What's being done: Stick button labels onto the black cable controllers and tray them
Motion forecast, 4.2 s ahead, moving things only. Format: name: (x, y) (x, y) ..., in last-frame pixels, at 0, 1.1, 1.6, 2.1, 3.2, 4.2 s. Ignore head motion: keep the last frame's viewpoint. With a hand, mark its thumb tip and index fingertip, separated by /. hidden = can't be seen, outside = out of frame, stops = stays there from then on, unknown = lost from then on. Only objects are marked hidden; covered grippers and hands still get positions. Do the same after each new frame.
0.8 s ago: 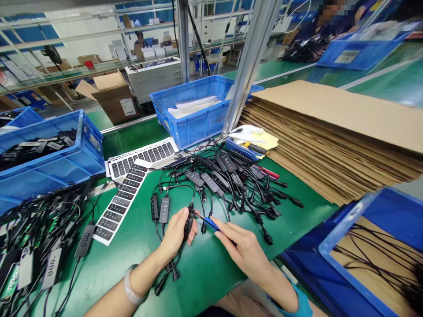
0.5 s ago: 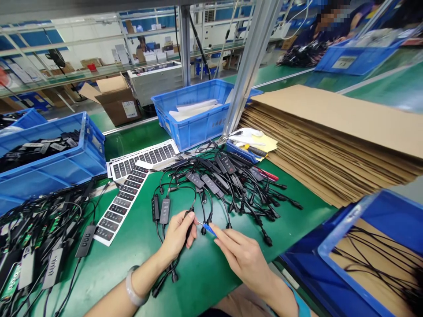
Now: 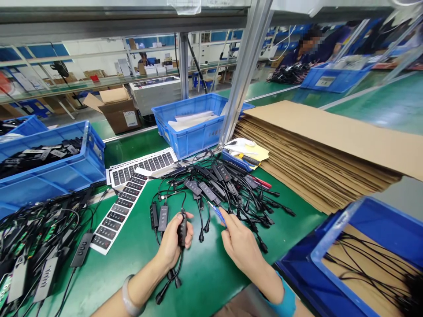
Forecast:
blue utility knife: (218, 214) (207, 221) stops
black cable controller: (182, 231) (194, 239) (195, 243) (200, 241) (196, 260) (193, 262)
left hand: (184, 213)/(192, 217) (195, 223)/(201, 227) (194, 223)/(206, 227) (196, 230)/(209, 223) (194, 262)/(175, 249) (190, 265)/(178, 250)
right hand: (227, 226)/(217, 208) (207, 226)/(200, 228) (216, 238)/(208, 245) (222, 263)/(211, 269) (203, 284)/(200, 288) (200, 274)/(197, 283)

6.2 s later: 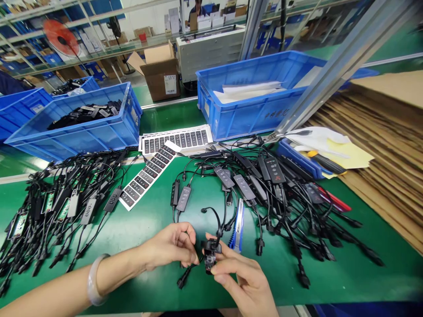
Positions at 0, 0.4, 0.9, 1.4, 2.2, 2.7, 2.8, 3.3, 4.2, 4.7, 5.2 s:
black cable controller: (211, 254) (206, 258) (201, 259) (201, 258) (197, 257) (202, 258) (199, 259) (203, 259) (205, 256) (211, 251) (219, 233)
left hand: (198, 262)/(193, 245) (201, 262)/(191, 235) (199, 267)/(189, 235) (196, 265)/(187, 234) (198, 268)/(188, 234) (199, 267)/(190, 233) (200, 271)/(190, 234) (194, 262)/(192, 234) (196, 258)/(188, 231) (182, 224)/(180, 229) (195, 207)/(193, 218)
right hand: (214, 270)/(210, 274) (211, 274)/(206, 280) (207, 276)/(202, 283) (208, 274)/(201, 280) (205, 273)/(198, 279) (207, 273)/(200, 279) (205, 274)/(198, 280) (208, 272)/(202, 279) (209, 271)/(203, 277) (217, 265)/(212, 270) (235, 243)/(228, 231)

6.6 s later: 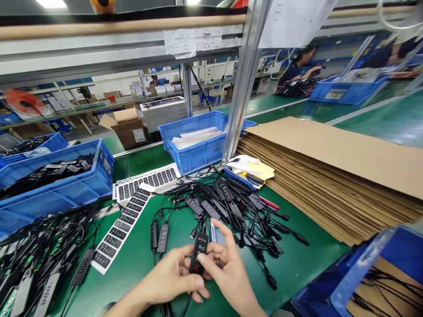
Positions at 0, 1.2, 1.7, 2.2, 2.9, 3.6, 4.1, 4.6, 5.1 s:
black cable controller: (199, 253) (194, 261) (120, 256) (150, 260) (182, 266) (183, 266) (183, 265) (181, 274) (182, 278)
black cable controller: (163, 238) (163, 238) (163, 238) (184, 235) (187, 257) (184, 258) (185, 257) (182, 265) (182, 268)
black cable controller: (154, 234) (154, 234) (154, 234) (174, 235) (191, 247) (186, 251) (187, 250) (185, 258) (185, 261)
black cable controller: hidden hidden hidden hidden hidden hidden (186, 169) (182, 242) (188, 250)
left hand: (207, 278)/(212, 252) (199, 284)/(191, 240) (120, 270)/(130, 249) unknown
right hand: (202, 251)/(211, 225) (190, 265)/(190, 230) (170, 242)/(166, 244) (185, 255)/(168, 241) (200, 253)/(192, 247) (192, 238)/(181, 234) (184, 176)/(179, 171) (193, 243)/(188, 235) (193, 193)/(192, 192)

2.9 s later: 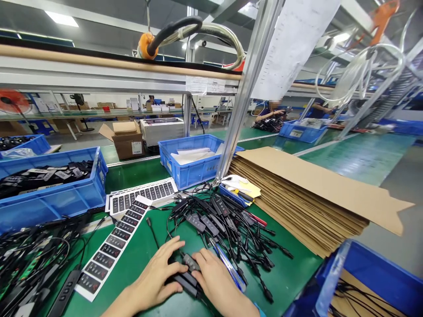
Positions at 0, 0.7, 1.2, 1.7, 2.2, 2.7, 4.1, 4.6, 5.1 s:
black cable controller: (184, 284) (184, 284) (184, 283) (183, 293) (185, 297) (183, 293) outside outside hidden
black cable controller: (188, 275) (184, 275) (186, 274) (183, 283) (184, 286) (183, 283) outside outside hidden
black cable controller: (191, 263) (187, 267) (189, 266) (187, 275) (188, 278) (184, 275) outside outside hidden
black cable controller: hidden hidden (189, 183) (184, 256) (190, 266) (185, 267) outside outside hidden
black cable controller: (196, 222) (196, 222) (196, 222) (196, 222) (197, 225) (185, 257) outside outside hidden
left hand: (183, 290)/(187, 272) (180, 288)/(187, 263) (180, 292)/(190, 254) (178, 301)/(190, 263) (181, 306)/(192, 254) (174, 295)/(185, 251) unknown
right hand: (200, 269)/(192, 264) (193, 253)/(181, 249) (187, 189)/(183, 184) (197, 257)/(191, 249) (194, 207)/(193, 206) (179, 300)/(185, 250) outside outside outside

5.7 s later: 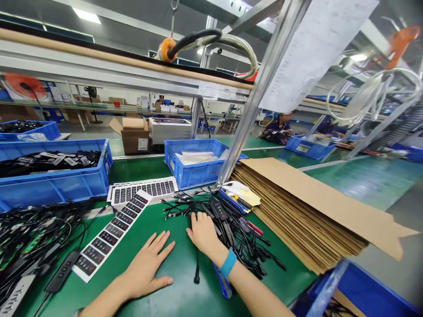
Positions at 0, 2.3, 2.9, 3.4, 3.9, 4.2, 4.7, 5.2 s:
black cable controller: (197, 224) (176, 266) (178, 273) (179, 282) (177, 286) stops
black cable controller: hidden (196, 222) (180, 262) (181, 274) (178, 277) stops
black cable controller: hidden hidden (206, 228) (189, 246) (180, 267) (184, 270) stops
black cable controller: hidden hidden hidden hidden (204, 222) (203, 219) (188, 240) (184, 255)
left hand: (171, 282)/(177, 243) (173, 264)/(174, 263) (171, 272)/(178, 270) (170, 276)/(184, 268) (170, 286)/(183, 250) (173, 291)/(188, 253) (171, 289)/(186, 254) (172, 293)/(184, 252)
right hand: (190, 228)/(192, 216) (187, 230)/(186, 224) (207, 225)/(206, 215) (192, 255)/(188, 238) (189, 262)/(179, 262) (204, 219)/(204, 223) (201, 248)/(189, 238) (200, 251)/(197, 252)

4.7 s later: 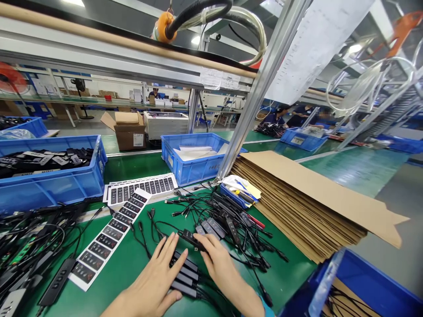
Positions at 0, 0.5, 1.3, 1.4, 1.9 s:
black cable controller: (192, 240) (189, 256) (191, 265) (189, 257) (191, 262)
black cable controller: (202, 232) (202, 236) (192, 254) (187, 248) (190, 252)
left hand: (176, 291)/(191, 255) (178, 295)/(189, 253) (183, 289)/(188, 252) (185, 288)/(188, 250) (173, 277)/(172, 238)
right hand: (206, 247)/(193, 237) (204, 249)/(200, 250) (199, 261)/(194, 253) (191, 275)/(188, 250) (179, 300)/(181, 243)

